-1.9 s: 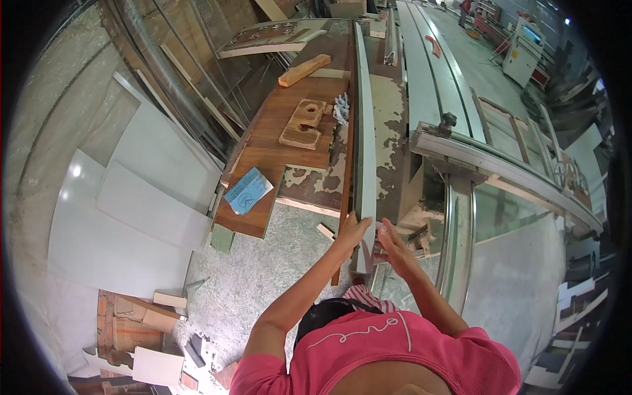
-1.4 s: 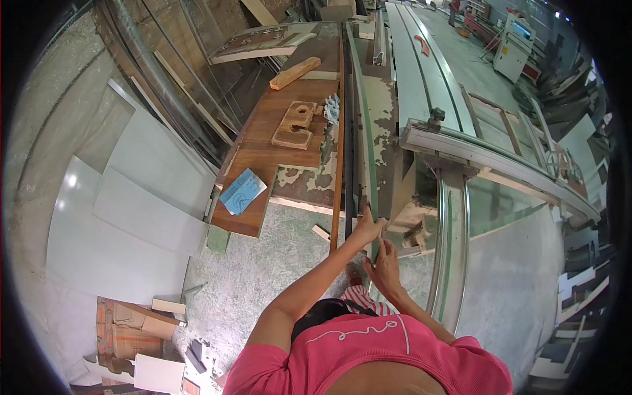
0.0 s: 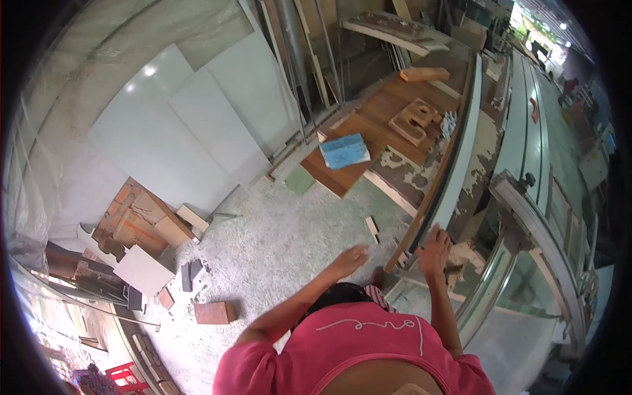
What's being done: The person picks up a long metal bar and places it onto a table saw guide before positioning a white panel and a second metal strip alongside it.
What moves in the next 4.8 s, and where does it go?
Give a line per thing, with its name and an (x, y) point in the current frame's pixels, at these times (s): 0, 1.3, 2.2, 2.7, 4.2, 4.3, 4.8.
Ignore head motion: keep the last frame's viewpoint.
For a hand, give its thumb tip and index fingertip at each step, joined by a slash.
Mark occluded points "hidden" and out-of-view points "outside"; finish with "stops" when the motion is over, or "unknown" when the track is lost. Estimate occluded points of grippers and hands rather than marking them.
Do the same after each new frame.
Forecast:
long dark metal bar: hidden hidden (244, 23) (244, 23) outside outside (266, 28)
left hand: (367, 257)/(366, 247) (236, 253)/(238, 256) (199, 196)/(202, 199) (197, 164)/(199, 166) (224, 66)/(223, 69) (225, 65)/(224, 68) (208, 95)/(208, 97)
right hand: (421, 249)/(440, 225) (423, 243)/(438, 222) (229, 128)/(236, 123) (233, 99)/(241, 96) (314, 1)/(319, 2) (314, 1)/(319, 2) (273, 37)/(279, 36)

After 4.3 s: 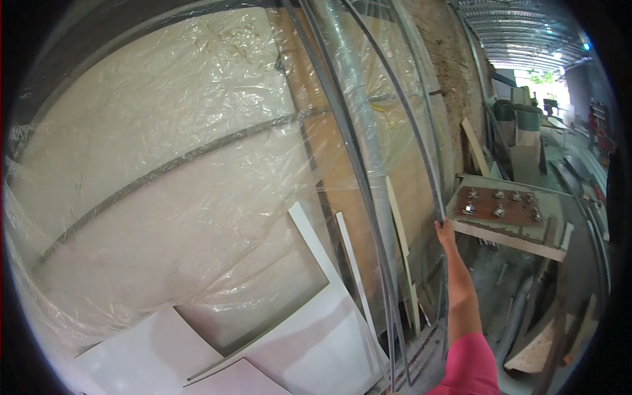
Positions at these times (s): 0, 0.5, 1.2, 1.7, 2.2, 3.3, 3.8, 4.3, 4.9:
long dark metal bar: (436, 196) outside hidden hidden hidden hidden hidden hidden hidden
left hand: (276, 356)/(274, 354) outside unknown
right hand: (437, 220)/(444, 219) outside/(413, 391) unknown

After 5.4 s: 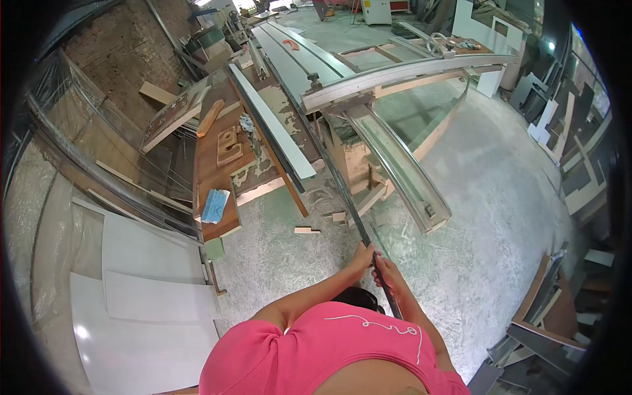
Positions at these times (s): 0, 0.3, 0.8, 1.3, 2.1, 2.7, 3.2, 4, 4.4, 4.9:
long white panel strip: (271, 119) (271, 119) (271, 119) (271, 119) (271, 119) (271, 119) (271, 119) (259, 126) (255, 126) (253, 130)
long dark metal bar: (328, 163) (331, 167) (328, 162) (328, 166) (324, 164) (311, 134) (298, 122) (284, 100) (286, 93) (285, 87)
left hand: (373, 243)/(373, 247) (369, 232)/(369, 234) (353, 207)/(354, 211) (362, 232)/(342, 216) (351, 218)/(333, 201) (343, 184)/(327, 168) (328, 161)/(321, 150) (289, 170)/(284, 158) (289, 164)/(283, 155) (311, 153)/(303, 143)
right hand: (379, 257)/(371, 263) (395, 281)/(392, 275) (382, 288)/(383, 279) (369, 269)/(371, 260) (364, 275)/(367, 254) (355, 228)/(355, 206) (341, 205)/(338, 184) (321, 177)/(320, 158) (317, 159)/(315, 142) (304, 142)/(304, 131)

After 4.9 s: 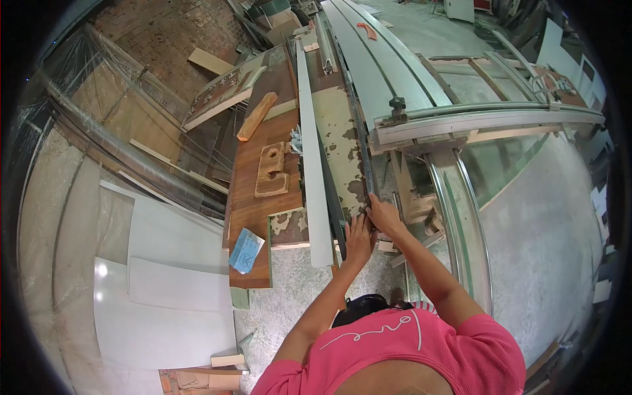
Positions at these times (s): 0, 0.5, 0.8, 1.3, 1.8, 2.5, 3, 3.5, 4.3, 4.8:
long dark metal bar: (357, 120) (353, 110) (343, 103) (342, 89) (345, 80) (348, 77) (348, 69) (349, 65) (350, 64) (345, 60)
left hand: (374, 232)/(367, 215) (376, 207)/(366, 190) (370, 191)/(363, 177) (373, 179)/(366, 162) (377, 159)/(368, 141) (373, 137)/(365, 125) (350, 113)/(359, 107) (345, 98)/(356, 92) (355, 94)/(357, 91) (357, 115)/(349, 104)
right hand: (369, 211)/(374, 193) (365, 182)/(366, 169) (361, 167)/(362, 154) (358, 160)/(363, 140) (358, 144)/(363, 124) (352, 131)/(357, 106) (353, 113)/(354, 98) (351, 103)/(353, 91) (350, 98)/(352, 85) (350, 96)/(354, 89)

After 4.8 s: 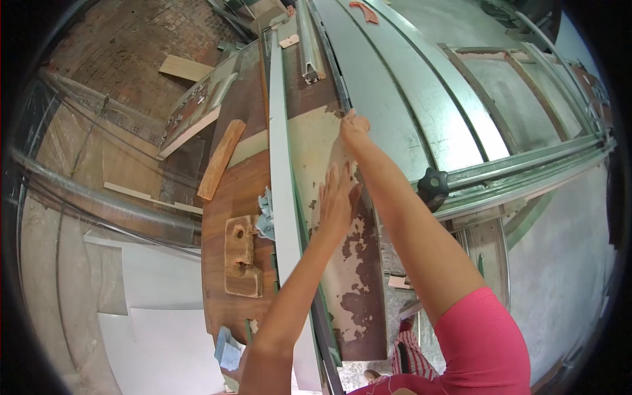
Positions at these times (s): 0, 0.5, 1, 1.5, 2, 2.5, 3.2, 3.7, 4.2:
long dark metal bar: (333, 65) (332, 164) outside outside outside outside outside outside outside
left hand: (357, 188)/(342, 165) (323, 351)/(334, 325) outside outside outside outside outside outside (399, 392)/(409, 390)
right hand: (346, 128)/(351, 114) (365, 269)/(383, 255) outside outside outside unknown

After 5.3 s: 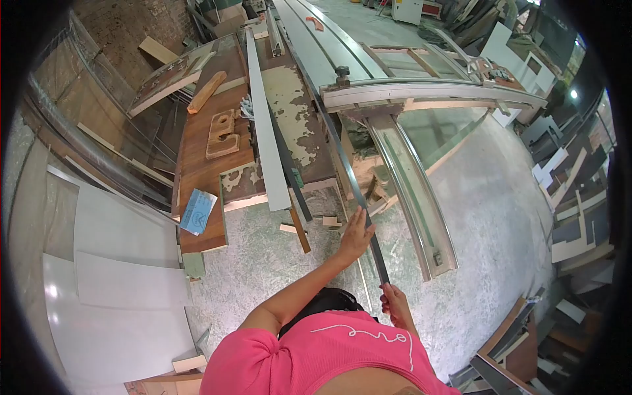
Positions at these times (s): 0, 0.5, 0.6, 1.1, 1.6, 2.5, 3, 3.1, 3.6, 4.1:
long dark metal bar: (338, 143) (327, 132) (326, 130) (326, 129) (322, 117) (317, 93) (324, 96) (324, 95) (318, 94) (317, 88)
left hand: (373, 226)/(362, 211) (366, 213)/(356, 195) (364, 209)/(355, 192) (360, 200)/(352, 183) (352, 179)/(344, 163) (343, 141)/(335, 129) (342, 139)/(334, 126) (341, 138)/(334, 125) (338, 134)/(330, 122) (332, 132)/(326, 121)
right hand: (387, 285)/(380, 289) (373, 253)/(367, 259) (372, 250)/(365, 256) (370, 239)/(362, 245) (363, 216)/(355, 222) (353, 171)/(351, 180) (354, 168)/(349, 175) (353, 167)/(348, 175) (343, 162)/(348, 142) (342, 159)/(340, 136)

